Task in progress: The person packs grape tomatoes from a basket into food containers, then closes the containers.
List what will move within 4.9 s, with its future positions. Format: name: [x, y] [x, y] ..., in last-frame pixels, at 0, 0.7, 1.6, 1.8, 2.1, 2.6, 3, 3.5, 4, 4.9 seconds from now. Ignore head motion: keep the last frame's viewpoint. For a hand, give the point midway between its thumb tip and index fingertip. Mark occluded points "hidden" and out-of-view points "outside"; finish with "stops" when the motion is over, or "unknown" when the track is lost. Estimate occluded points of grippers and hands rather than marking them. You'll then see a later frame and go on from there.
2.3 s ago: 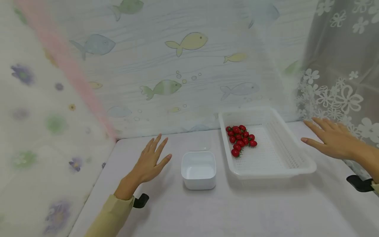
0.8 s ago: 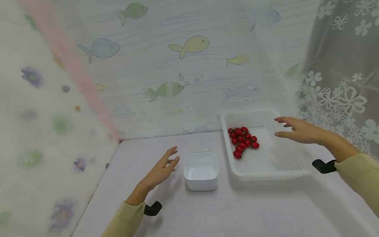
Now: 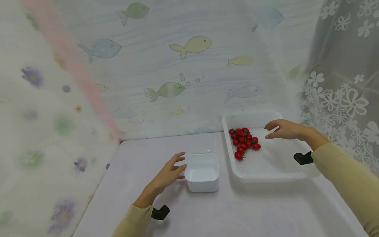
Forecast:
red grape tomato: [256, 146] [256, 146] [256, 149] [256, 148] [255, 147] [255, 143] [253, 141] [246, 137] [232, 134] [205, 153]
right hand: [263, 133] [256, 141] [252, 149] [252, 150] [251, 146] [250, 142] [249, 139] [243, 136] [229, 134] [202, 154]

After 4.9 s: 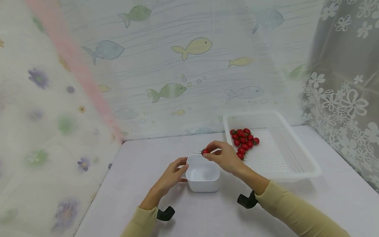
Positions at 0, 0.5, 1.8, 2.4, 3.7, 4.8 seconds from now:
red grape tomato: [205, 152] [200, 160] [197, 168] stops
right hand: [202, 153] [196, 162] [193, 170] [195, 173] [226, 153] [251, 137]

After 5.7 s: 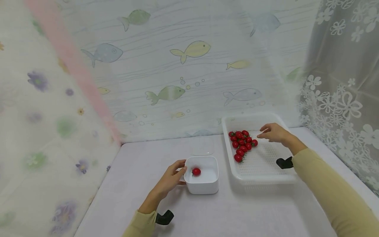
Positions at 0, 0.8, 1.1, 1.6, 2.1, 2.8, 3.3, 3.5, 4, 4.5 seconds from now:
red grape tomato: [255, 143] [255, 143] [255, 143] [254, 145] [252, 146] [252, 142] [252, 137] [251, 135] [249, 134] [248, 136]
right hand: [257, 134] [257, 137] [256, 139] [252, 143] [248, 145] [249, 141] [251, 136] [250, 133] [248, 133] [246, 136]

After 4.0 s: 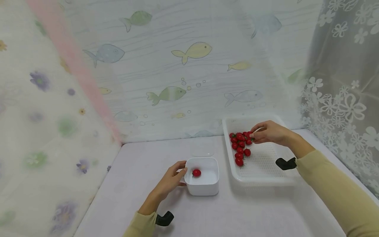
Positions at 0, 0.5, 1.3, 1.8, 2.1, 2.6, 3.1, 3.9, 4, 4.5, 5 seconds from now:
red grape tomato: [250, 135] [249, 138] [237, 144] [226, 153] [219, 157] [209, 164] [197, 170] [196, 173] stops
right hand: [249, 134] [247, 137] [236, 145] [225, 153] [218, 157] [206, 165] [195, 171] [192, 179] [192, 179] [192, 180] [192, 177]

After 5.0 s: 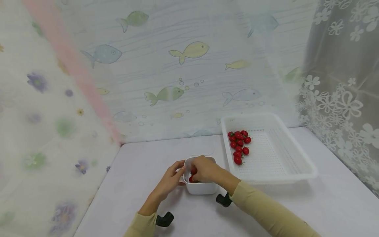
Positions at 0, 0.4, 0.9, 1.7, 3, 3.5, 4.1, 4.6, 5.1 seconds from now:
right hand: [191, 176] [197, 170] [216, 155] [243, 142] [248, 144] [247, 149] [244, 150] [243, 151] [244, 147]

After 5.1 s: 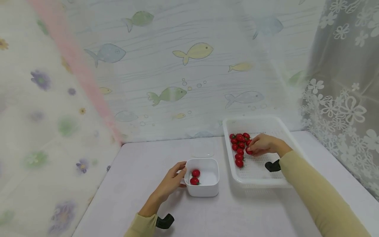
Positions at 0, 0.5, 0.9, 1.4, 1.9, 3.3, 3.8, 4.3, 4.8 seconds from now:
red grape tomato: [249, 151] [250, 145] [248, 142] [245, 140] [238, 146] [215, 158] [206, 162] [201, 166] [200, 170]
right hand: [246, 149] [247, 143] [246, 140] [243, 139] [237, 145] [213, 157] [204, 162] [198, 167] [195, 173]

